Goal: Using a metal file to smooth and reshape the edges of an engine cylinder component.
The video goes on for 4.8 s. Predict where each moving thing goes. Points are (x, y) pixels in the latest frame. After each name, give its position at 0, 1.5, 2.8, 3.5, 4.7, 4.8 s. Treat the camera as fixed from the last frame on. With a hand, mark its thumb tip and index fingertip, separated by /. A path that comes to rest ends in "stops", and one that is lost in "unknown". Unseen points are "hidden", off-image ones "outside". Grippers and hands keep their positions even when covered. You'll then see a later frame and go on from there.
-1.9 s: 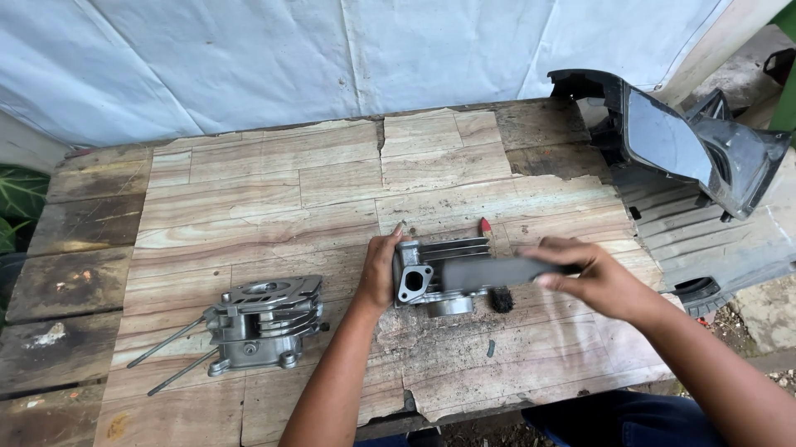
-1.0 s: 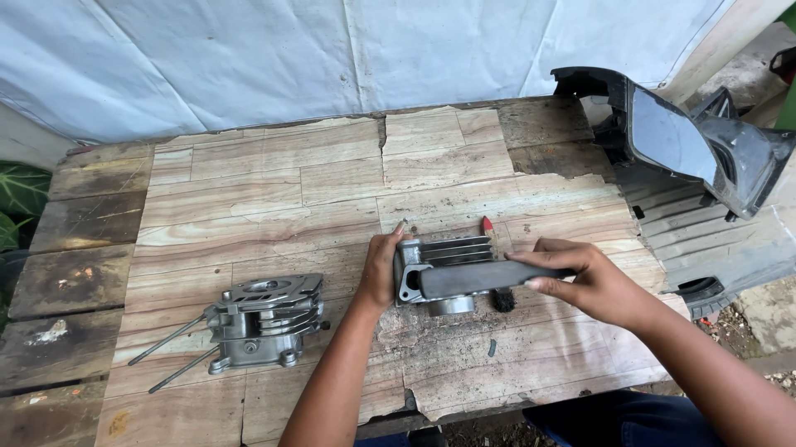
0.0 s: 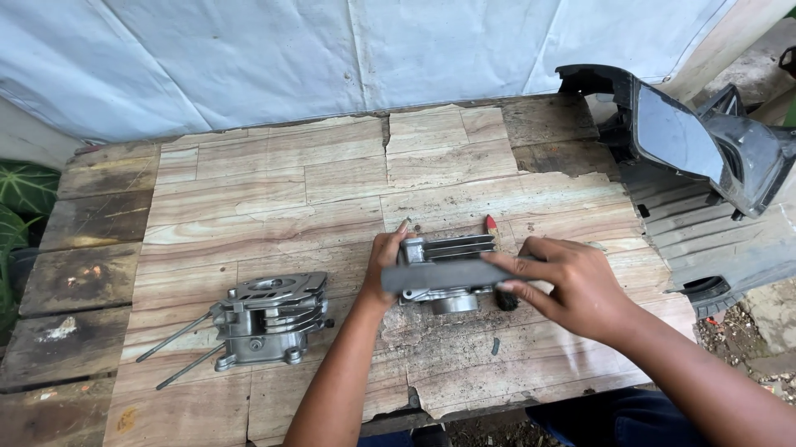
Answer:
dark gray wire brush: (460, 273) (479, 232) (452, 257) (454, 262) (500, 250) (502, 250)
left hand: (412, 234)/(424, 247) (397, 233)/(409, 256) (409, 236)/(428, 255) (407, 229)/(419, 257) (402, 230)/(409, 258) (404, 231)/(412, 256)
right hand: (505, 283)/(491, 259) (518, 255)/(506, 225) (493, 271)/(483, 251) (496, 274)/(486, 254) (536, 267)/(522, 238) (535, 269)/(519, 239)

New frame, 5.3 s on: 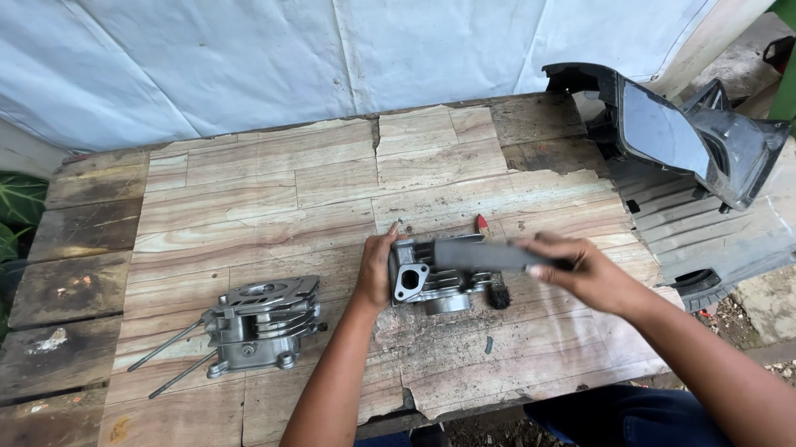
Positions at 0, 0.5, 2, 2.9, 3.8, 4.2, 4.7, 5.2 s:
dark gray wire brush: (502, 257) (503, 270) (499, 263) (466, 259) (440, 265) (454, 274) (448, 287) (415, 283)
left hand: (401, 247)/(404, 233) (391, 225)/(405, 241) (399, 237)/(403, 264) (398, 237)/(408, 266) (403, 231)/(419, 246) (402, 232)/(410, 238) (398, 231)/(408, 240) (398, 231)/(412, 254)
right hand: (530, 275)/(508, 246) (528, 285)/(506, 253) (530, 280)/(509, 250) (502, 276)/(490, 247) (479, 273)/(470, 255) (496, 284)/(483, 261) (488, 294)/(475, 272) (464, 289)/(446, 266)

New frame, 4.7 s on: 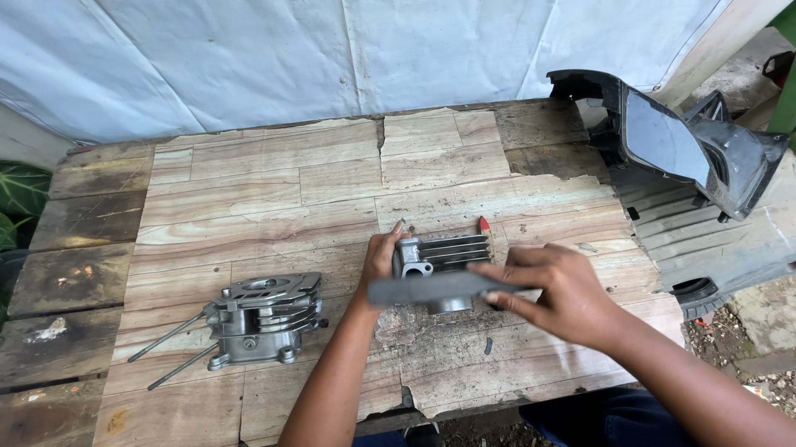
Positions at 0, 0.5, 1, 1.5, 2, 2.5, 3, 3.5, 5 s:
dark gray wire brush: (450, 286) (418, 281) (418, 258) (447, 262) (452, 260) (475, 247) (489, 239) (505, 250) (508, 249)
left hand: (400, 230)/(409, 239) (400, 229)/(413, 253) (397, 238)/(410, 245) (397, 229)/(411, 248) (398, 234)/(406, 260) (408, 239)/(422, 266) (402, 235)/(410, 262) (396, 236)/(402, 261) (414, 250)/(407, 229)
right hand: (490, 293)/(478, 272) (466, 288)/(448, 265) (457, 278)/(442, 251) (490, 275)/(474, 251) (495, 271)/(479, 249) (521, 262)/(504, 235) (530, 261)/(513, 231) (548, 265)/(524, 236) (547, 265)/(530, 287)

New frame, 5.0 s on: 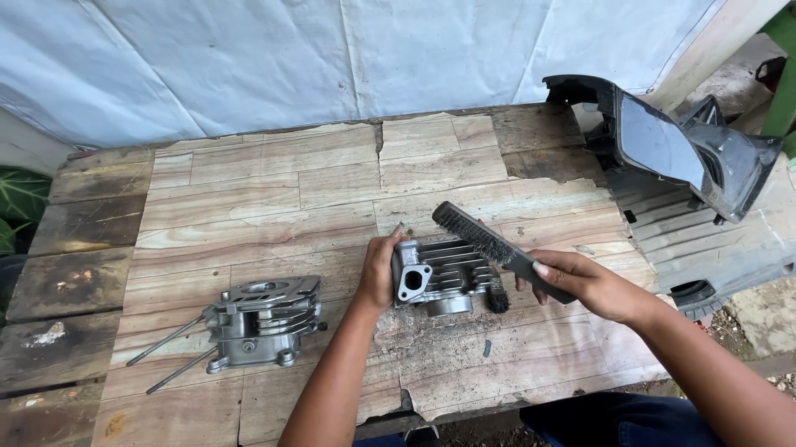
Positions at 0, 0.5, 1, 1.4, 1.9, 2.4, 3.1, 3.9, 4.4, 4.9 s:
dark gray wire brush: (504, 251) (517, 257) (523, 262) (499, 267) (516, 255) (488, 255) (499, 240) (492, 262) (488, 267) (503, 237)
left hand: (411, 253)/(405, 231) (399, 236)/(410, 259) (397, 237)/(402, 262) (397, 236)/(405, 261) (396, 229)/(411, 243) (394, 235)/(406, 250) (394, 234)/(400, 262) (412, 255)/(408, 238) (396, 236)/(406, 256) (396, 230)/(410, 250)
right hand: (543, 266)/(526, 288) (539, 272)/(544, 281) (542, 262)/(556, 282) (522, 269)/(525, 289) (538, 257)/(549, 273) (508, 256)/(512, 279) (514, 270)/(503, 232) (510, 286)/(495, 253) (511, 291)/(503, 266) (522, 266)/(517, 249)

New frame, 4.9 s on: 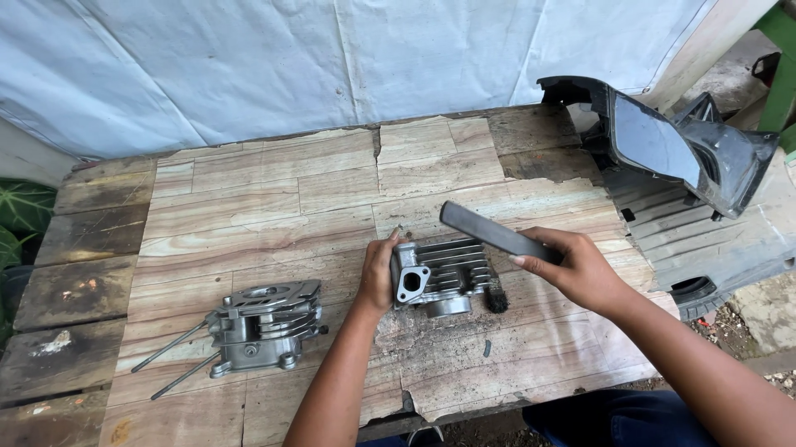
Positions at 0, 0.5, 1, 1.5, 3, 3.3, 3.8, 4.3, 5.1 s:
dark gray wire brush: (501, 236) (497, 262) (484, 276) (497, 234) (498, 241) (494, 255) (501, 240) (490, 277) (456, 260)
right hand: (521, 264)/(516, 248) (516, 286)/(505, 272) (506, 297)/(503, 266) (520, 276)/(515, 247) (524, 267)/(515, 235) (521, 277)/(506, 243) (528, 265)/(517, 234) (518, 290)/(501, 257) (502, 281)/(489, 253)

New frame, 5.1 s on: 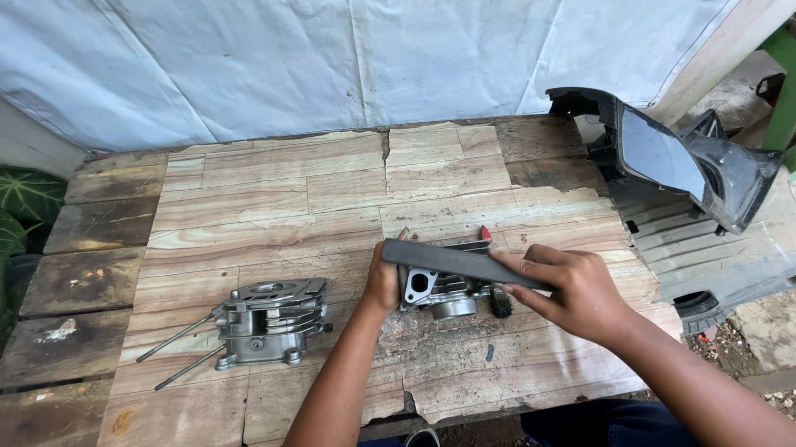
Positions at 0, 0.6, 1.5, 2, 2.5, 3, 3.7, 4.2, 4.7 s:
dark gray wire brush: (464, 263) (454, 260) (455, 245) (452, 251) (477, 262) (485, 263) (514, 250) (505, 280) (514, 244)
left hand: (409, 246)/(426, 265) (400, 245)/(420, 259) (408, 242)/(427, 258) (400, 245)/(419, 243) (413, 245)/(428, 266) (414, 238)/(428, 265) (403, 241)/(416, 254) (403, 241)/(414, 256) (399, 237)/(410, 250)
right hand: (510, 286)/(497, 258) (497, 281)/(488, 256) (494, 275)/(488, 244) (495, 273)/(486, 250) (516, 286)/(505, 257) (522, 294)/(509, 258) (539, 281)/(526, 247) (532, 304)/(516, 265) (540, 277)/(531, 242)

